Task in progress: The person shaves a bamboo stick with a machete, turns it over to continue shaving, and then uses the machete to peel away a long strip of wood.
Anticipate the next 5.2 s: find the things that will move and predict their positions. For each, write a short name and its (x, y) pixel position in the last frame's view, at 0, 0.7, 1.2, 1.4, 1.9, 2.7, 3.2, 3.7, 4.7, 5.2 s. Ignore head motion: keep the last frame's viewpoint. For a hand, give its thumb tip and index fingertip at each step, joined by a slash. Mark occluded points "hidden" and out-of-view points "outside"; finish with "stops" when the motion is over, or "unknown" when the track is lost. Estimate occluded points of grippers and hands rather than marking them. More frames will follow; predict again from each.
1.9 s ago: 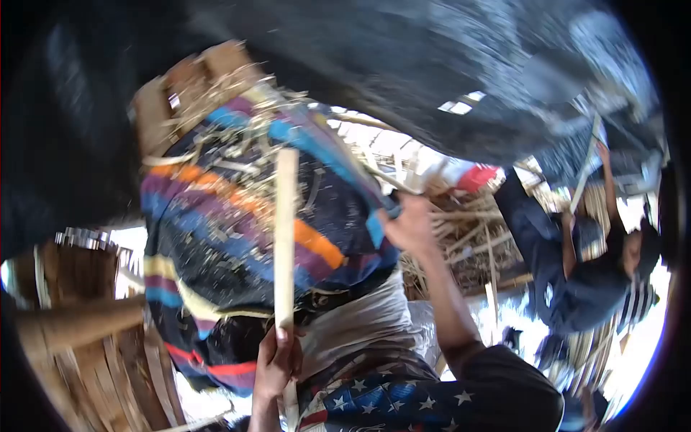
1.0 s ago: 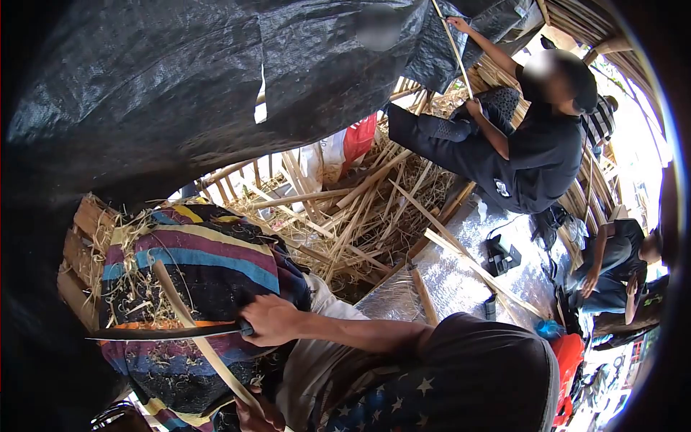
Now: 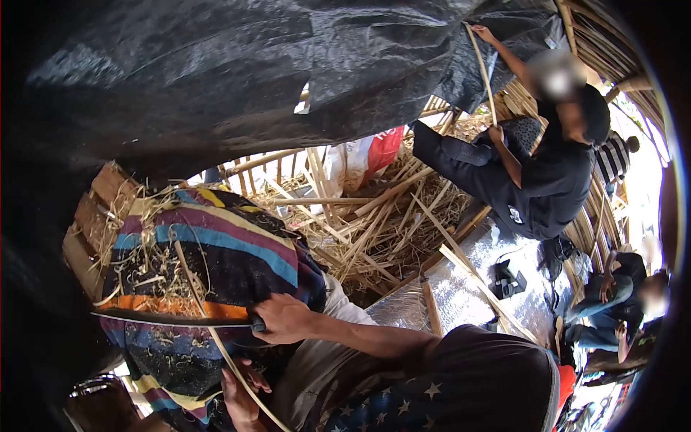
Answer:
flat pale bamboo stick: (219, 343) (208, 371) (207, 378) (196, 372) (202, 381) (206, 364) (204, 366) (210, 374) (208, 388) (205, 382)
dark-bladed machete: (189, 322) (210, 371) (172, 270) (194, 337) (196, 323) (212, 368) (214, 369) (226, 376) (161, 247) (190, 249)
left hand: (219, 371)/(245, 362) (220, 377)/(222, 368) (211, 395)/(230, 387) (200, 387)/(219, 379) (202, 389)/(223, 383) (216, 385)/(227, 380) (217, 389)/(231, 384) (221, 392)/(237, 386) (218, 404)/(234, 398) (207, 395)/(229, 390)
right hand: (257, 332)/(262, 316) (267, 344)/(253, 327) (242, 269)/(235, 250) (254, 310)/(240, 297) (245, 294)/(229, 280) (271, 327)/(250, 312) (267, 329)/(248, 312) (259, 327)/(240, 317) (226, 257)/(217, 235) (241, 282)/(248, 278)

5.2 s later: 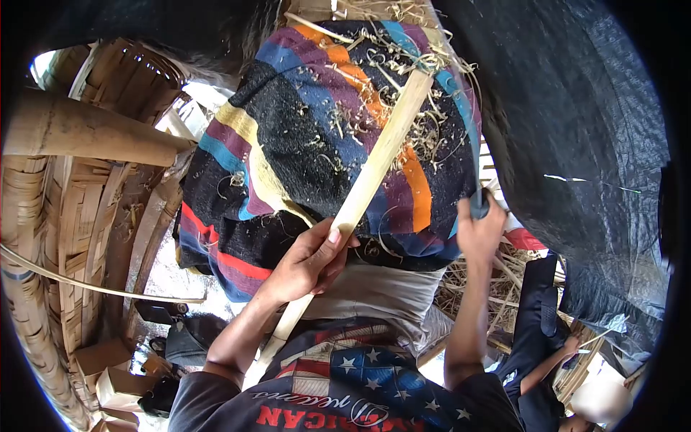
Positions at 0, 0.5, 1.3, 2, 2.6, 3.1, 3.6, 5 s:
flat pale bamboo stick: (350, 214) (365, 232) (357, 222) (361, 229) (366, 222) (351, 234) (356, 228) (346, 235)
dark-bladed machete: (471, 130) (335, 204) (394, 134) (388, 135) (363, 156) (481, 90) (366, 159) (458, 77)
left hand: (338, 228)/(354, 246) (364, 239)/(371, 251) (352, 237)/(362, 251) (356, 247)/(356, 253) (359, 242)/(363, 251) (343, 261)/(348, 265) (350, 250)/(355, 258) (343, 257)/(343, 260)
right hand: (466, 199)/(472, 204) (423, 225)/(434, 206) (454, 208)/(464, 202) (462, 181)/(471, 161) (442, 211)/(451, 193) (494, 160)/(501, 155) (450, 201)/(457, 183) (483, 167)/(492, 158)

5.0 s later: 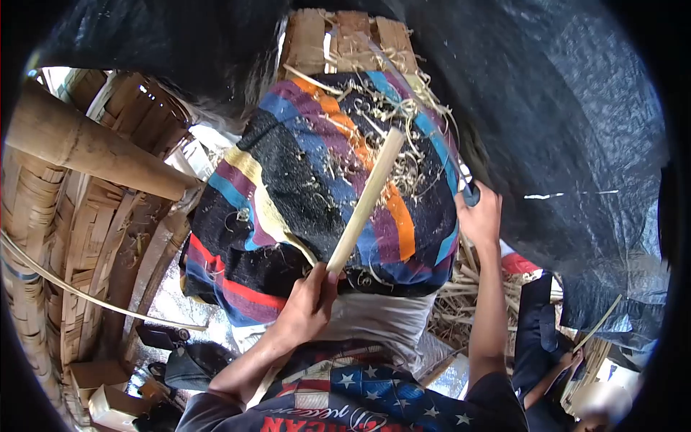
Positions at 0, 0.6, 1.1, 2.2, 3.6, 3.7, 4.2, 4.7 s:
flat pale bamboo stick: (338, 259) (354, 254) (324, 264) (331, 263) (361, 249) (365, 246) (355, 254) (357, 250)
dark-bladed machete: (432, 119) (375, 178) (507, 99) (447, 119) (352, 221) (352, 215) (470, 134) (349, 218)
left hand: (336, 277)/(336, 281) (352, 275)/(344, 273) (322, 288)/(314, 281) (321, 272)/(335, 289) (366, 251)/(374, 267) (367, 249)/(376, 264) (351, 255)/(366, 271) (356, 260)/(363, 274)
right hand: (457, 196)/(466, 187) (453, 197)/(456, 182) (525, 157)/(535, 147) (463, 193)/(470, 194) (430, 244)/(439, 232) (430, 238)/(442, 226) (484, 205)/(494, 198) (426, 232)/(433, 217)

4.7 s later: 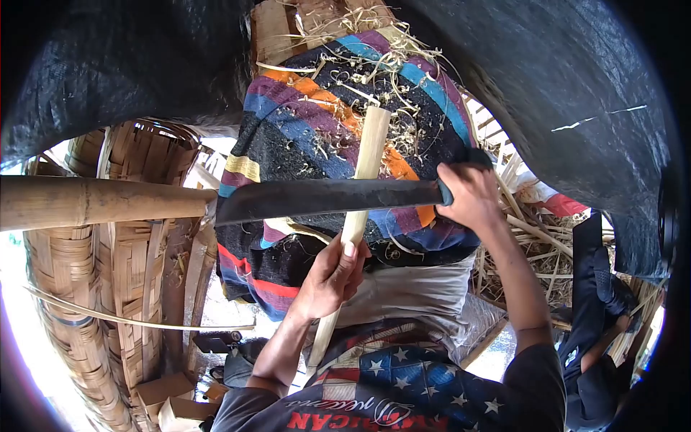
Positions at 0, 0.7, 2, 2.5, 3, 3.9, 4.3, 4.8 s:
flat pale bamboo stick: (353, 231) (351, 233) (350, 247) (341, 233) (345, 245) (334, 239) (338, 250) (334, 241)
dark-bladed machete: (351, 195) (352, 172) (410, 104) (342, 187) (351, 182) (343, 164) (341, 168) (363, 119)
left hand: (351, 243)/(367, 255) (347, 241)/(368, 252) (341, 270)/(359, 283) (343, 240)/(361, 251) (347, 251)/(360, 261) (335, 246)/(351, 254) (340, 259)/(352, 266) (337, 240)/(354, 252)
right hand: (440, 193)/(442, 174) (444, 200)/(453, 191) (470, 161)/(474, 143) (433, 210)/(439, 195) (439, 183)/(445, 162) (432, 193)/(439, 179) (432, 173)/(428, 151) (442, 178)/(453, 171)

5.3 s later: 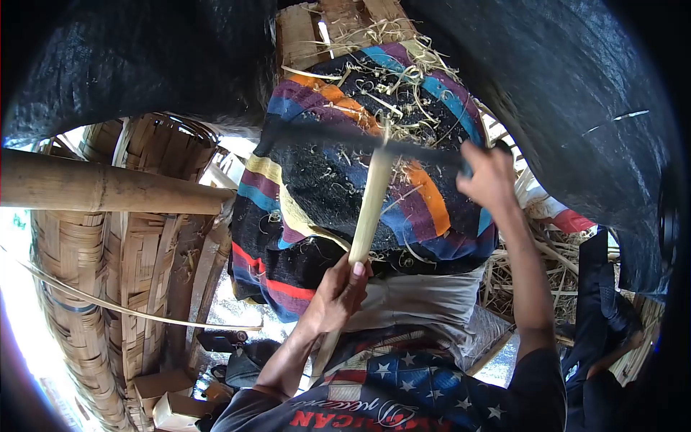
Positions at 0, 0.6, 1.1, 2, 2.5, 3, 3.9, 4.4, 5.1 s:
flat pale bamboo stick: (357, 259) (359, 248) (360, 264) (355, 261) (374, 247) (367, 252) (343, 245) (358, 239) (379, 243)
dark-bladed machete: (383, 146) (355, 195) (462, 85) (347, 235) (376, 214) (406, 163) (378, 113) (328, 223) (395, 157)
left hand: (363, 263)/(370, 273) (364, 256)/(372, 265) (365, 272)/(369, 277) (357, 256)/(369, 271) (376, 244)/(384, 260) (373, 241)/(380, 260) (351, 224)/(357, 235) (361, 235)/(371, 240) (379, 233)/(392, 250)
right hand: (463, 173)/(465, 153) (444, 217)/(443, 190) (496, 136)/(503, 134) (437, 241)/(445, 230) (463, 191)/(472, 188) (488, 162)/(494, 139) (449, 185)/(460, 185) (419, 246)/(423, 230) (481, 189)/(493, 176)

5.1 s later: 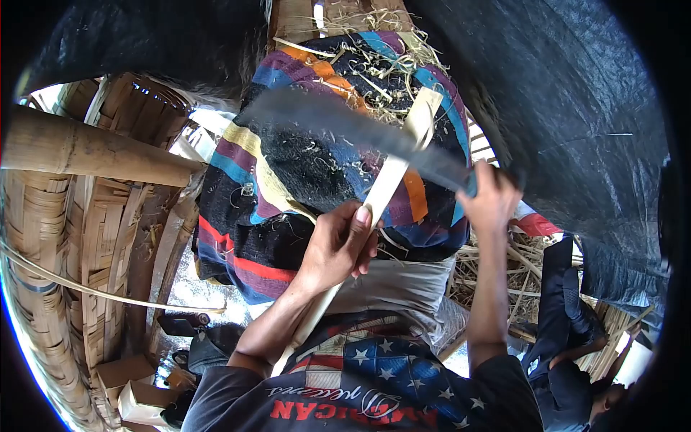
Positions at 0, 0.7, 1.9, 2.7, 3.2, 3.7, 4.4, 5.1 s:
flat pale bamboo stick: (366, 219) (347, 216) (354, 212) (343, 222) (339, 214) (309, 219) (294, 260) (274, 264)
dark-bladed machete: (383, 138) (340, 170) (344, 168) (434, 88) (396, 113) (439, 115) (416, 120) (392, 139)
left hand: (369, 208)/(378, 228) (352, 200)/(358, 214) (371, 216)/(371, 235) (367, 227)/(369, 231) (361, 227)/(374, 214) (286, 196)/(331, 203) (287, 277)/(292, 275) (279, 238)/(289, 238)
right hand: (464, 179)/(478, 167) (421, 215)/(430, 208) (426, 210)/(438, 199) (477, 155)/(486, 143) (450, 190)/(460, 188) (450, 209)/(459, 213) (418, 224)/(425, 231) (399, 242)/(406, 248)

